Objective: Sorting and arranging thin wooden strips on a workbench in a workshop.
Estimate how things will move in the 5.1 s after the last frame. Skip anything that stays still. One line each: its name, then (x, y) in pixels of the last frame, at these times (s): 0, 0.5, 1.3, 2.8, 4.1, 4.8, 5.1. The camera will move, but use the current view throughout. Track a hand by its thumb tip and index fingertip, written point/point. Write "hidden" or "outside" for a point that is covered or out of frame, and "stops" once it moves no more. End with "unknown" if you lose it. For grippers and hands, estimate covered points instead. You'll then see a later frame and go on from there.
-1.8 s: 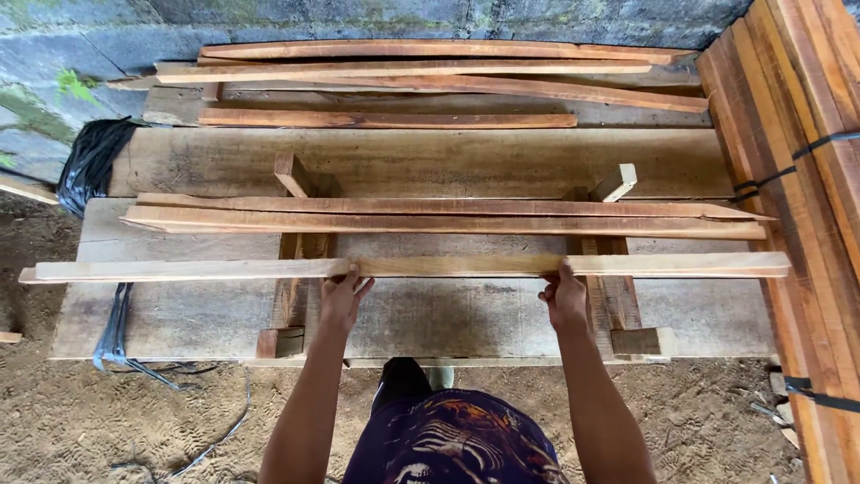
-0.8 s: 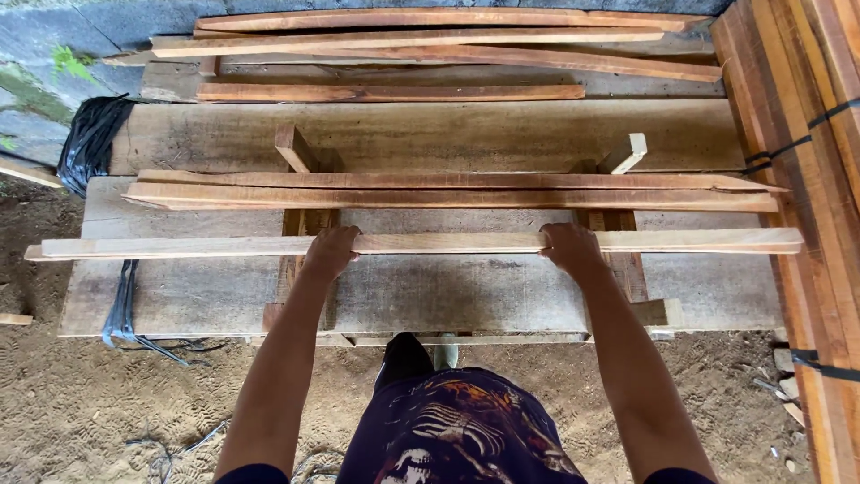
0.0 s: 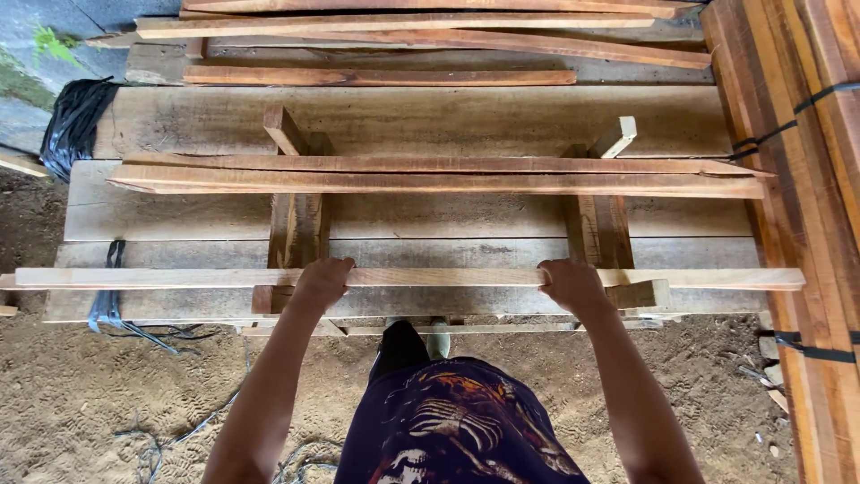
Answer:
left hand: (344, 288)/(345, 272) (360, 289)/(357, 280) (345, 290)/(340, 276) (352, 199)/(354, 218) (353, 184)/(352, 200) (356, 197)/(354, 180) (355, 204)/(353, 188)
right hand: (545, 290)/(546, 279) (529, 288)/(531, 279) (544, 291)/(548, 282) (531, 180)/(530, 205) (546, 171)/(540, 193) (529, 195)/(531, 184) (530, 204)/(530, 191)

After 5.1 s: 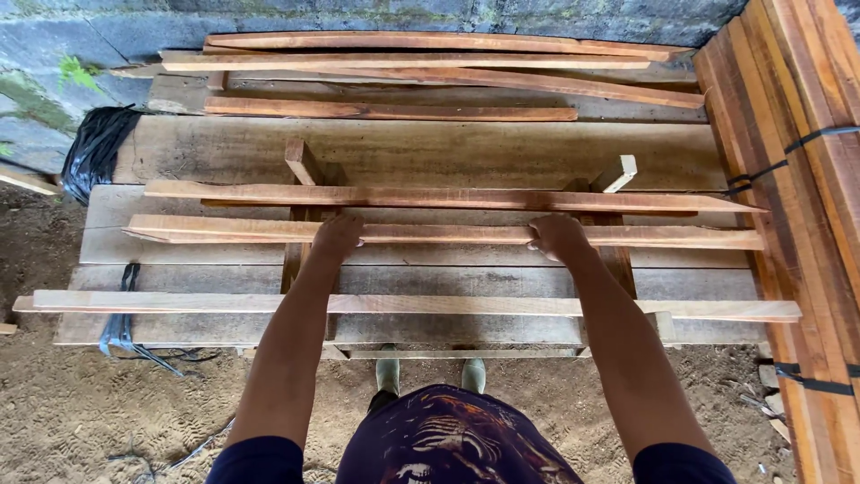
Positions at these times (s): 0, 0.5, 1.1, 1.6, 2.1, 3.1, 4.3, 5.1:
pair of orange-brown wooden strips: (445, 234) (439, 278) (428, 304) stops
pair of reddish wooden strips, one pointed: (451, 198) (451, 198) (451, 198) (451, 198) (451, 198) (451, 198) (441, 225) (443, 234)
left hand: (358, 242)/(356, 225) (346, 287)/(346, 271) (348, 302)/(343, 306) (405, 346)/(395, 303) (335, 327)/(338, 303) (362, 275)/(346, 284) (360, 229)/(360, 216) (353, 247)/(353, 225)
right hand: (533, 247)/(533, 233) (530, 296)/(534, 282) (527, 300)/(532, 308) (474, 342)/(475, 296) (552, 333)/(546, 298) (530, 264)/(534, 260) (511, 227)/(515, 217) (507, 244)/(520, 225)

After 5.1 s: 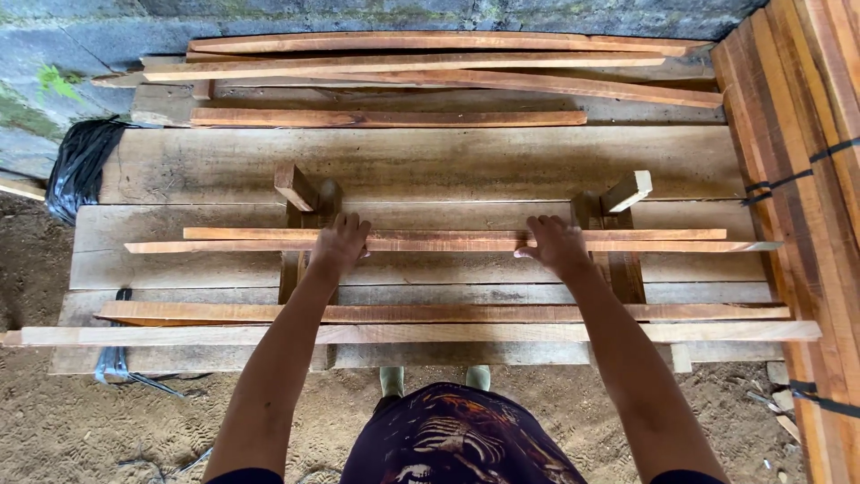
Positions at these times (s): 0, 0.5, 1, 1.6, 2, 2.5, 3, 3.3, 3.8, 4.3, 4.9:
pair of reddish wooden strips, one pointed: (453, 241) (455, 252) (454, 256) (456, 298) stops
left hand: (361, 255)/(360, 232) (362, 268)/(362, 248) (359, 264)/(357, 250) (364, 295)/(354, 296) (437, 301)/(425, 299) (350, 292)/(344, 298) (349, 289)/(341, 297) (356, 289)/(346, 298) (480, 360)/(462, 295) (485, 356)/(467, 296) (514, 344)/(513, 293)
right hand: (519, 251)/(532, 230) (524, 258)/(539, 247) (524, 270)/(525, 248) (521, 301)/(526, 296) (446, 306)/(459, 297) (541, 294)/(554, 296) (540, 294)/(557, 301) (540, 299)/(556, 302) (526, 357)/(523, 291) (527, 351)/(529, 294) (537, 358)/(536, 293)

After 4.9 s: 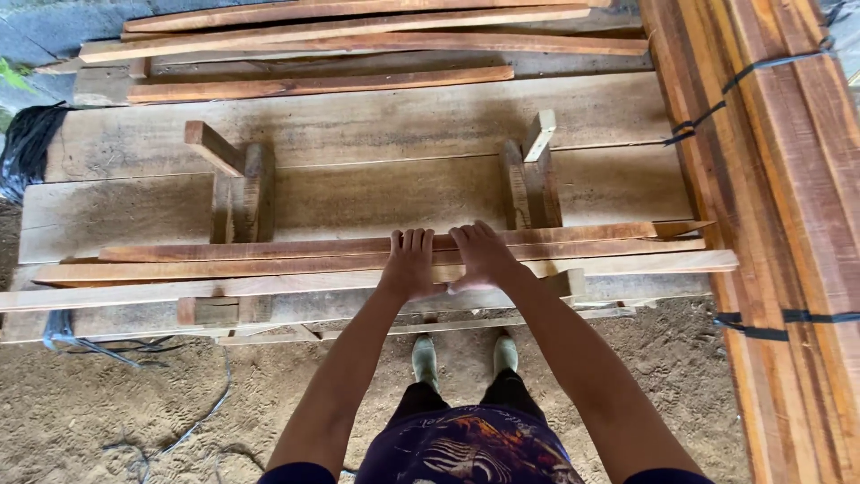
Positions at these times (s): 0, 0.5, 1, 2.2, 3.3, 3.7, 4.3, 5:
pair of reddish wooden strips, one pointed: (394, 246) (394, 246) (394, 246) (364, 247) stops
left hand: (434, 283)/(430, 234) (456, 288)/(435, 231) (521, 285)/(513, 224) (511, 285)/(504, 226) (357, 293)/(349, 241) (356, 294)/(346, 245) (359, 293)/(352, 241) (240, 275)/(246, 251)
right hand: (455, 293)/(453, 234) (589, 270)/(582, 220) (593, 277)/(583, 223) (538, 258)/(553, 226) (438, 291)/(443, 234) (439, 290)/(441, 235) (436, 291)/(438, 233) (333, 307)/(342, 248)

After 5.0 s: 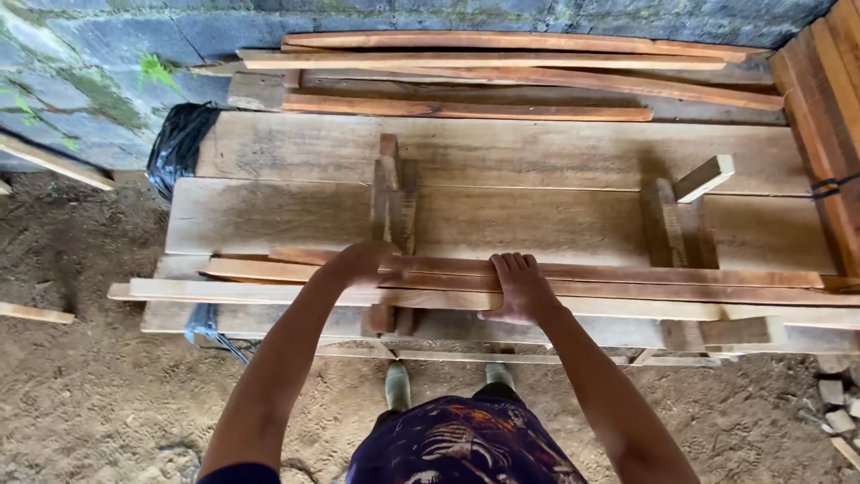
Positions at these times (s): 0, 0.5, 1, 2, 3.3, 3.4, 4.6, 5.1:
pair of long pale wooden strips: (517, 304) (517, 304) (517, 304) (517, 304) (517, 304) (503, 295) stops
left hand: (401, 278)/(398, 255) (345, 310)/(345, 253) (345, 308)/(347, 254) (346, 311)/(347, 253) (188, 261)/(133, 279) (186, 265)/(141, 276) (139, 284)/(108, 286) (163, 287)/(157, 285)
right hand: (481, 319)/(493, 262) (442, 317)/(449, 255) (449, 313)/(454, 258) (449, 312)/(454, 256) (442, 300)/(457, 280) stops

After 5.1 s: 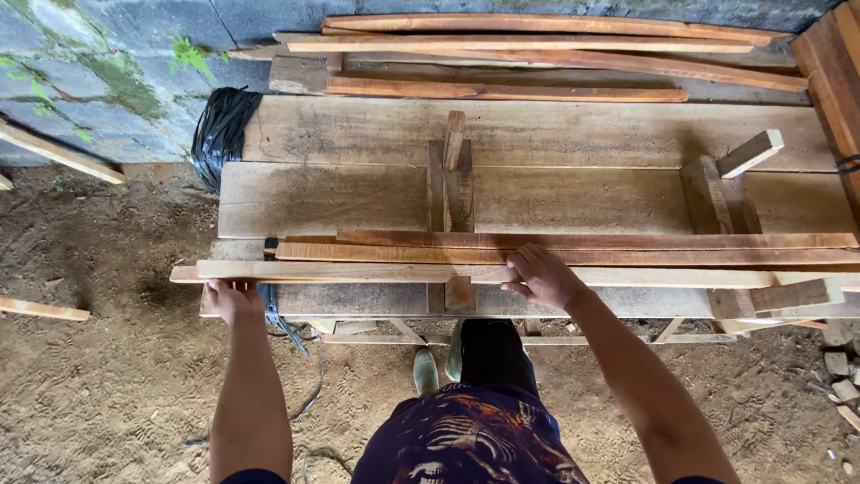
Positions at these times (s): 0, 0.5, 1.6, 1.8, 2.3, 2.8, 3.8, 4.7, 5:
pair of long pale wooden strips: (567, 277) (567, 277) (547, 272) (547, 271) (545, 271) stops
pair of orange-brown wooden strips: (595, 257) (595, 257) (595, 257) (595, 257) (595, 257) (595, 257) (555, 257) (529, 259) (525, 259)
left hand: (209, 277)/(201, 276) (216, 279)/(211, 277) (162, 256)/(135, 268) (185, 264)/(159, 259) (202, 261)/(169, 265) (307, 241)/(286, 241) (250, 244)/(229, 247) (217, 235)/(201, 246) (194, 238)/(184, 251)
right hand: (506, 284)/(512, 264) (509, 284)/(515, 265) (480, 278)/(476, 258) (479, 279)/(474, 257) (480, 277)/(480, 259) (494, 259)/(489, 239) (481, 250)/(491, 236) (476, 249)/(493, 241) (474, 247)/(498, 250)

